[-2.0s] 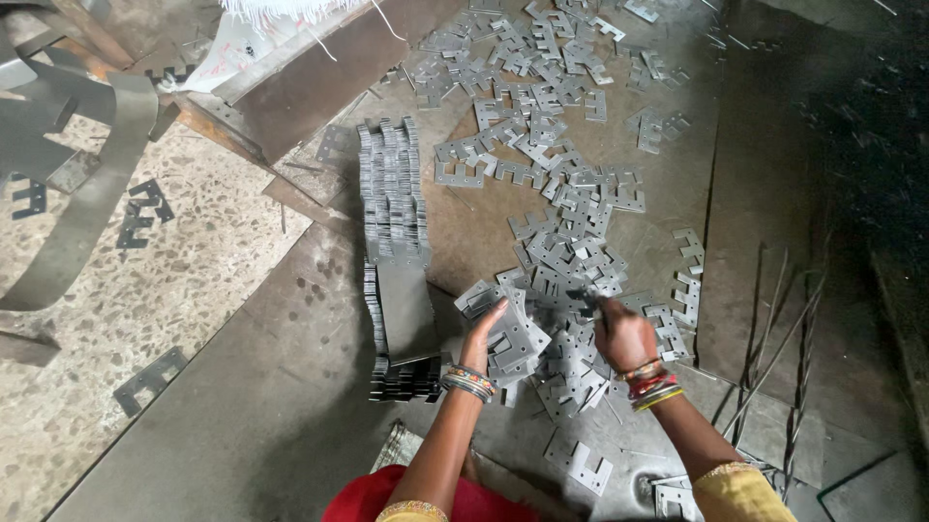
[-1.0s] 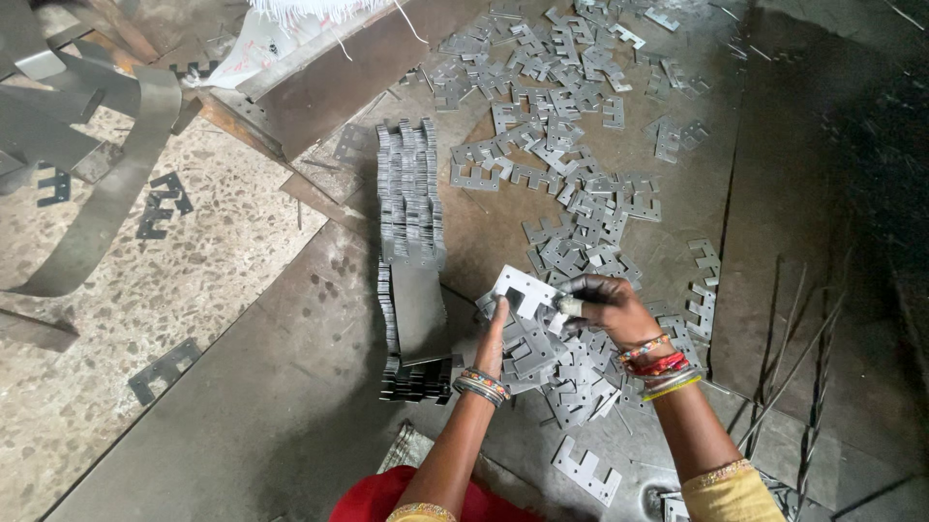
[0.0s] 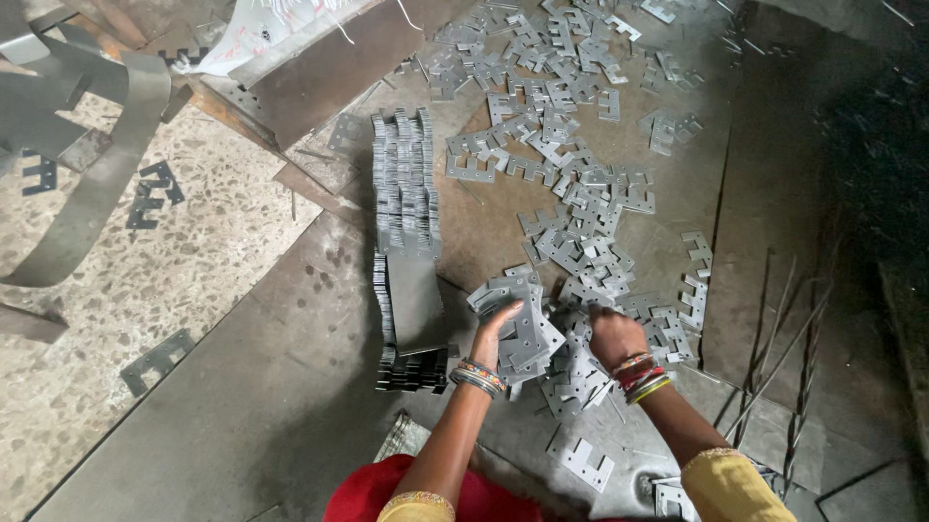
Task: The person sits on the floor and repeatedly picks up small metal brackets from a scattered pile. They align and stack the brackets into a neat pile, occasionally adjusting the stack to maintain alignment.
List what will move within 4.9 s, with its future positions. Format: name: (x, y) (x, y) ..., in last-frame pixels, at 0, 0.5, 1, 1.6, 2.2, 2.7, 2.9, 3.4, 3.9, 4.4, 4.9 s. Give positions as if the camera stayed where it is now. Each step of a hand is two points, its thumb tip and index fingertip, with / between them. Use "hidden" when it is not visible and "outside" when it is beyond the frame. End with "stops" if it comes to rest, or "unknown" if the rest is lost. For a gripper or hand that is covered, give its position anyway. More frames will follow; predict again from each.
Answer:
bunch of E-shaped metal brackets: (520, 328) (531, 335) (490, 337) (458, 321) (450, 328) (442, 321) (429, 321) (429, 316) (419, 321) (418, 317) (399, 270)
left hand: (515, 306)/(525, 307) (520, 312)/(530, 303) (514, 320)/(502, 289) (441, 342)/(445, 273) (425, 337)/(432, 291) (417, 346)/(431, 285) (425, 338)/(404, 302) (405, 277)/(400, 272) (399, 288)/(393, 283) (351, 273)/(384, 252) (339, 234)/(321, 222)
right hand: (602, 328)/(598, 317) (575, 318)/(579, 284) (529, 342)/(526, 300) (448, 347)/(489, 301) (470, 349)/(475, 284) (449, 344)/(458, 279) (441, 346)/(444, 285) (442, 347)/(459, 295) (434, 345)/(453, 279) (444, 344)/(468, 280) (416, 303)/(456, 236)

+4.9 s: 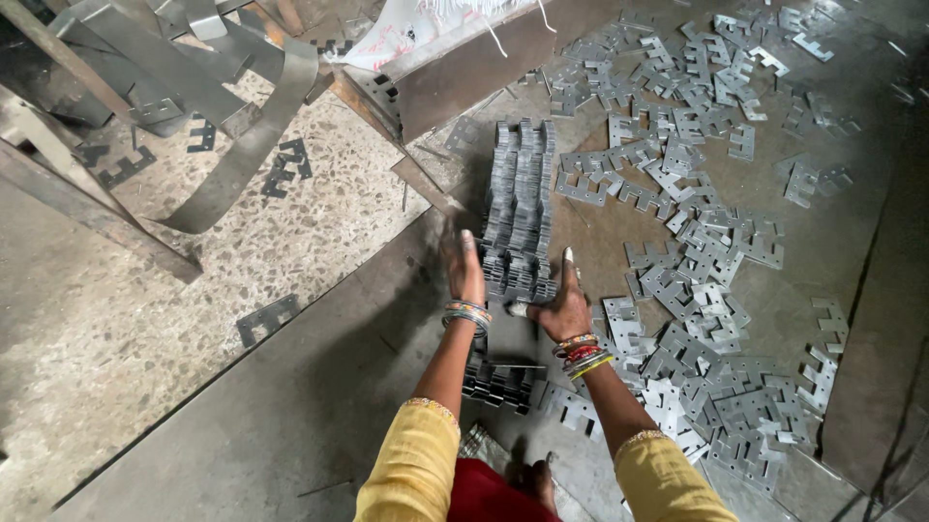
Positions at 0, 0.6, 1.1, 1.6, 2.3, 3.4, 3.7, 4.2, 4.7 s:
bunch of E-shaped metal brackets: hidden hidden hidden hidden (587, 363) (589, 344) (594, 342) (594, 345) (596, 336)
left hand: (466, 234)/(446, 221) (482, 248)/(478, 232) (489, 249)/(484, 234) (508, 251)/(471, 227) (617, 369)/(601, 351) (578, 275)/(601, 294) (602, 291)/(604, 306) (608, 293)/(613, 303) (584, 275)/(587, 280)
right hand: (524, 312)/(573, 253) (529, 313)/(580, 249) (519, 312)/(565, 260) (581, 313)/(624, 262) (603, 363)/(614, 337) (660, 345)/(673, 308) (623, 356)/(637, 358) (630, 362)/(658, 345) (655, 354)/(655, 327)

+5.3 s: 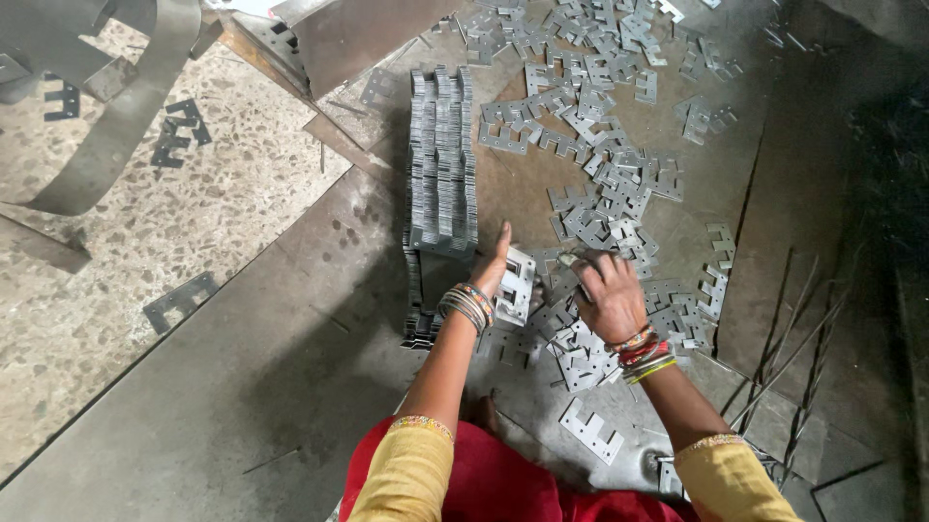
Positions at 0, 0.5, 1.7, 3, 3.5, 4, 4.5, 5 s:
bunch of E-shaped metal brackets: (512, 287) (511, 286) (522, 277) (544, 295) stops
E-shaped metal bracket: hidden hidden hidden (607, 321) (583, 292) (544, 290) hidden hidden
left hand: (504, 235)/(514, 253) (496, 230)/(511, 253) (481, 223)/(530, 239) (539, 250)/(556, 270) (556, 253)/(555, 264) (544, 247)/(547, 252) (548, 253)/(557, 261) (553, 255)/(556, 265)
right hand: (582, 295)/(580, 270) (592, 292)/(588, 278) (510, 370)/(522, 338) (598, 341)/(614, 317) (615, 319)/(615, 299) (590, 366)/(599, 330) (577, 369)/(589, 347) (608, 342)/(610, 316)

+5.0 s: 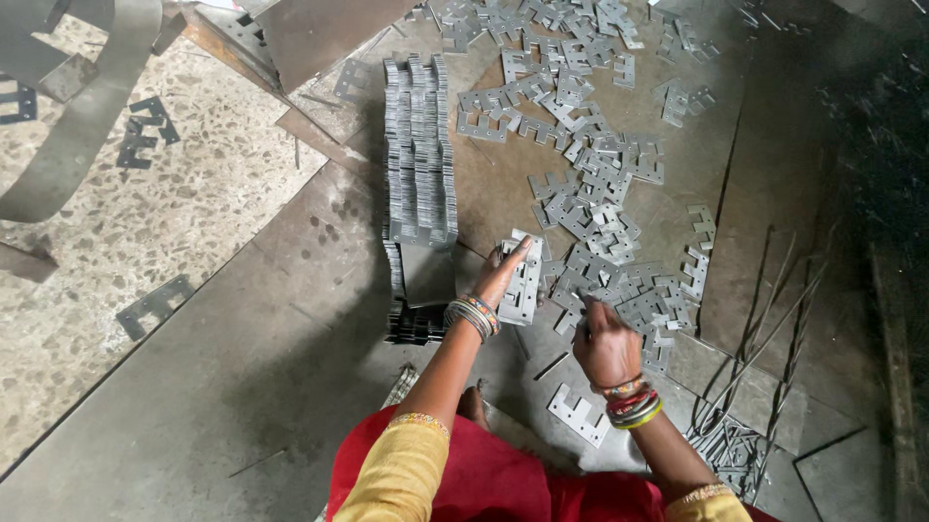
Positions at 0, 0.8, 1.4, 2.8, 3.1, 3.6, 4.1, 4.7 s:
E-shaped metal bracket: hidden (583, 279) (527, 272) hidden hidden hidden hidden hidden
left hand: (526, 239)/(531, 249) (505, 237)/(520, 243) (509, 234)/(542, 254) (502, 239)/(519, 247) (511, 241)/(523, 248) (513, 242)/(517, 241) (520, 248)/(526, 250) (509, 243)/(525, 248)
right hand: (585, 323)/(586, 297) (597, 280)/(598, 270) (582, 345)/(588, 315) (616, 281)/(625, 251) (662, 308)/(671, 288) (623, 323)/(612, 293) (620, 320)/(603, 293) (611, 295)/(607, 276)

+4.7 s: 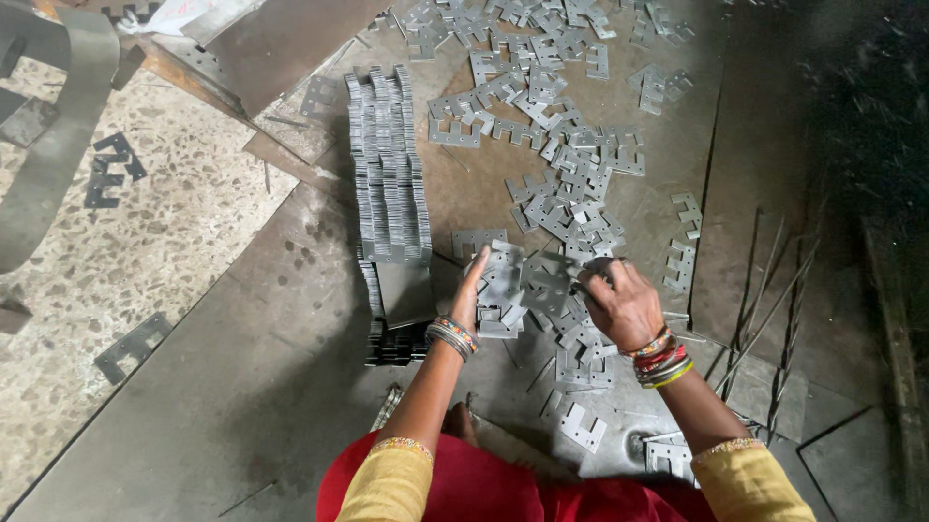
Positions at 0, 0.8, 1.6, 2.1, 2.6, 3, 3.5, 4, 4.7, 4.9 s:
bunch of E-shaped metal brackets: (498, 291) (492, 287) (479, 280) (487, 285) (485, 282) (487, 280) (491, 283) stops
E-shaped metal bracket: hidden hidden hidden (544, 279) (523, 263) (492, 271) hidden hidden hidden hidden
left hand: (484, 255)/(503, 257) (460, 249)/(490, 251) (478, 257)/(488, 255) (469, 250)/(490, 250) (466, 246)/(486, 249) (463, 247)/(489, 250) (483, 256)/(498, 258) (490, 258)/(505, 260) (489, 262)/(505, 264) (498, 266)/(510, 263)
right hand: (593, 301)/(588, 282) (586, 283)/(580, 276) (550, 270)/(548, 261) (556, 295)/(538, 265) (563, 264)/(558, 245) (551, 302)/(541, 276) (560, 300)/(562, 282) (573, 311)/(575, 293) (583, 385)/(579, 353) (593, 345)/(586, 318)

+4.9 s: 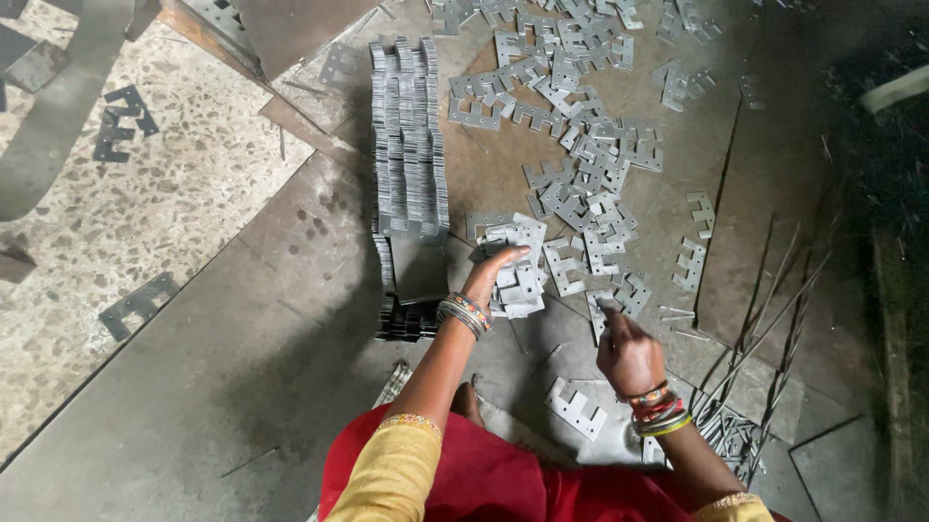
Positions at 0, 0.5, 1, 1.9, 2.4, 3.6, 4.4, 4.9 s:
bunch of E-shaped metal brackets: (514, 267) (515, 263) (509, 261) (510, 266) (563, 361) (557, 335) (562, 329) (553, 326)
E-shaped metal bracket: (576, 407) (576, 407) (619, 348) (555, 279) hidden hidden hidden hidden
left hand: (519, 247)/(529, 246) (513, 244)/(531, 247) (515, 240)/(523, 242) (527, 258)/(530, 249) (531, 377)/(546, 339) (525, 275)/(533, 271) (544, 294)/(546, 279) (530, 272)/(538, 266)
right hand: (608, 333)/(603, 306) (518, 332)/(521, 318) (620, 358)/(620, 344) (569, 283)/(569, 263) (555, 385)/(591, 329) (550, 357)/(607, 310) (570, 357)/(594, 322) (553, 360)/(597, 302)

